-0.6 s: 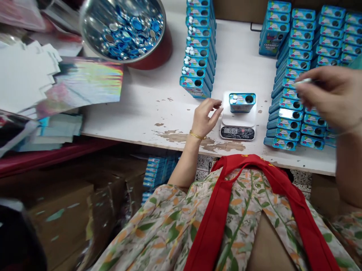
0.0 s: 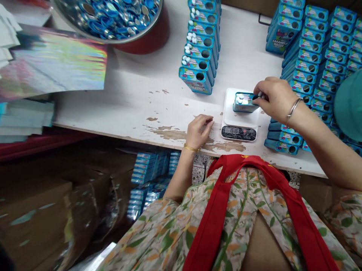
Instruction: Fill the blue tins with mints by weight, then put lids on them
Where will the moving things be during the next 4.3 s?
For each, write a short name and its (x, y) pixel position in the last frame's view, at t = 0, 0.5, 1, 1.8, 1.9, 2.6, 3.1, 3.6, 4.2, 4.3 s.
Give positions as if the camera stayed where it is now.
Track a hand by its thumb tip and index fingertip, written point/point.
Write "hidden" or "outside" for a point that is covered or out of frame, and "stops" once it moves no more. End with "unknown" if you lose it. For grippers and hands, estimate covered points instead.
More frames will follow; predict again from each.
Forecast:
blue mint tin: (246, 102) (246, 102) (246, 102) (246, 102) (246, 102) (246, 102) (248, 102) (251, 109) (275, 58) (278, 54)
handful of white mints: hidden hidden (270, 100) (240, 96) (241, 96) (258, 142) (258, 132) (259, 122) (266, 132) (268, 133)
left hand: (213, 122)/(214, 121) (211, 122)/(211, 121) (212, 122)/(213, 121) (221, 112)/(221, 112) (220, 112)/(221, 112) (219, 109)/(220, 108) (247, 114)/(244, 92) (240, 114)/(246, 103) (270, 66)/(272, 47) (272, 63)/(274, 43)
right hand: (251, 100)/(253, 99) (270, 92)/(270, 90) (263, 101)/(265, 100) (237, 100)/(239, 100) (236, 99)/(240, 99) (256, 137)/(251, 138) (259, 123)/(253, 123) (264, 110)/(260, 115) (268, 126)/(259, 124) (270, 126)/(261, 125)

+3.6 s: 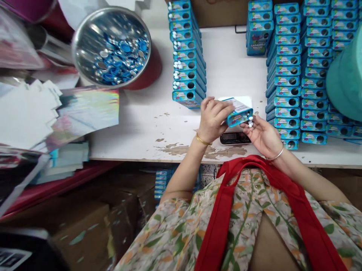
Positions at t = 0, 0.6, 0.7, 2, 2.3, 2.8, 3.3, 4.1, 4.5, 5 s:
blue mint tin: (238, 112) (257, 56) (260, 52) (257, 48) stops
blue mint tin: (187, 99) (187, 99) (187, 99) (242, 106) (236, 107) (236, 107) (236, 105) (229, 110) (236, 108) (233, 108)
handful of white mints: (250, 122) (258, 131) (259, 131) hidden hidden (265, 116) (249, 128) (253, 126) (255, 126) (254, 137)
left hand: (232, 118)/(235, 107) (255, 65)/(252, 47) (257, 61)/(255, 42) (248, 109)/(245, 101) (221, 104)/(214, 90) (205, 123)/(203, 120) (236, 116)/(229, 96) (226, 118)/(229, 114) (234, 116)/(230, 105) (239, 135)/(238, 121)
right hand: (252, 110)/(249, 115) (257, 125)/(250, 124) (259, 124)/(252, 124) (258, 150)/(255, 147) (259, 150)/(256, 148) (250, 119)/(253, 115) (245, 114)/(243, 120) (248, 113)/(244, 113) (252, 115)/(250, 119) (255, 128)/(251, 127)

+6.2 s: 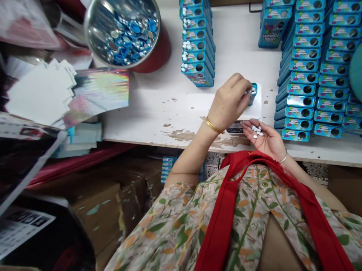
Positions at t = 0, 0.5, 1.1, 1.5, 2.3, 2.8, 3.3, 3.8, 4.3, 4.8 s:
blue mint tin: (252, 93) (252, 93) (252, 93) (247, 91) (250, 75) (273, 35) stops
blue mint tin: (196, 74) (196, 74) (196, 74) (196, 74) (196, 74) (196, 74) (201, 67) (250, 96) (246, 95) (246, 95)
handful of white mints: (257, 131) (260, 145) (259, 148) (259, 146) (257, 141) (261, 138) (255, 146) (258, 152) (259, 151) (264, 139)
left hand: (251, 93)/(251, 97) (203, 89)/(202, 87) (221, 97)/(222, 92) (254, 94)/(249, 89) (252, 78)/(254, 66) (264, 50)/(262, 33) (210, 78)/(209, 77) (254, 98)/(255, 88) (213, 109)/(209, 103) (238, 115)/(233, 89)
right hand: (257, 122)/(253, 121) (257, 136)/(251, 134) (256, 138)/(250, 137) (256, 137)/(250, 137) (257, 131)/(247, 134) (260, 129)/(252, 132) (252, 137)/(246, 138) (256, 143)/(249, 143) (257, 143)/(252, 143) (262, 133)/(259, 129)

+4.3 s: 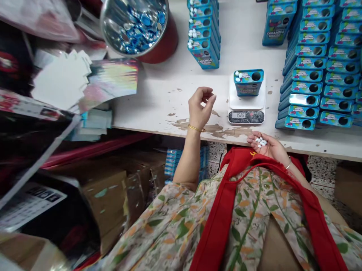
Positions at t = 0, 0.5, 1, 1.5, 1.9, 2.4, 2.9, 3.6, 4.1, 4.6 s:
blue mint tin: (248, 81) (248, 81) (248, 81) (248, 81) (248, 81) (248, 81) (253, 81) (256, 75) (279, 35) (279, 32)
blue mint tin: (203, 53) (203, 53) (203, 53) (203, 53) (203, 53) (203, 53) (203, 53) (203, 53) (203, 53) (206, 42)
handful of white mints: (261, 142) (266, 127) (271, 110) (276, 89) (281, 69) (286, 82) hidden hidden hidden (271, 126)
left hand: (215, 95)/(212, 91) (240, 101)/(236, 75) (249, 92)/(248, 69) (238, 90)/(236, 73) (225, 94)/(223, 77) (219, 100)/(217, 85) (256, 94)/(256, 73) (257, 76)/(260, 60) (274, 41)/(275, 19) (211, 58)/(211, 53)
right hand: (259, 133)/(254, 133) (264, 120)/(261, 116) (253, 76)/(252, 72) (254, 80)/(249, 69) (269, 58)/(272, 63) (275, 71)/(277, 77) (251, 66)/(260, 73) (282, 70)/(281, 74) (284, 102)/(275, 111) (266, 116)/(263, 118)

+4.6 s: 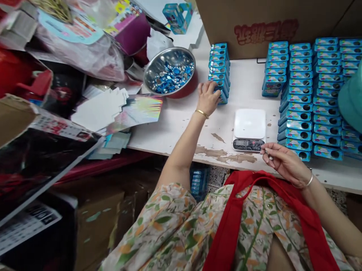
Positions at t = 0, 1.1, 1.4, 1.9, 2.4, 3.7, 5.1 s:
blue mint tin: (219, 90) (249, 117) (249, 117) (249, 117) (252, 117) (272, 92) (272, 92)
blue mint tin: (217, 77) (217, 77) (217, 77) (217, 77) (217, 77) (220, 85) (252, 117)
handful of white mints: (270, 157) (272, 154) (277, 126) hidden hidden (267, 154) (270, 137)
left hand: (221, 98)/(221, 95) (222, 125)/(221, 122) (223, 128)/(222, 126) (229, 125)/(229, 121) (257, 130)/(256, 112) (223, 93)/(222, 88) (222, 132)/(222, 131)
right hand: (266, 150)/(263, 150) (262, 155)/(262, 153) (263, 128)/(264, 127) (250, 112)/(255, 113) (266, 120)/(268, 120) (261, 153)/(258, 153) (260, 137)/(265, 138)

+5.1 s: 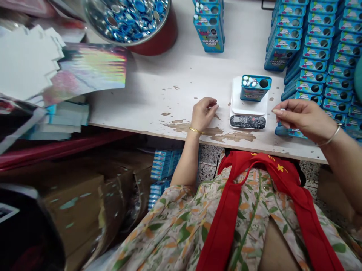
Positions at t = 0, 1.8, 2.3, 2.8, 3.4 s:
blue mint tin: (255, 87) (255, 87) (255, 87) (255, 87) (265, 80)
left hand: (217, 105)/(217, 104) (243, 102)/(240, 80) (266, 105)/(264, 82) (259, 94)/(257, 67) (265, 83)/(271, 67)

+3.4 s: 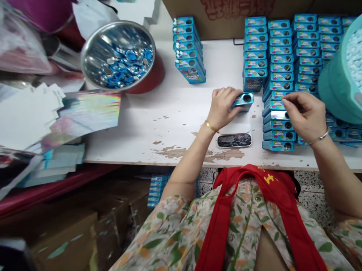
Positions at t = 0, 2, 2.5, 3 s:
blue mint tin: (243, 102) (251, 87) stops
left hand: (243, 105)/(246, 91) (181, 116)/(178, 114) (194, 127)/(194, 127) (200, 133)/(200, 132)

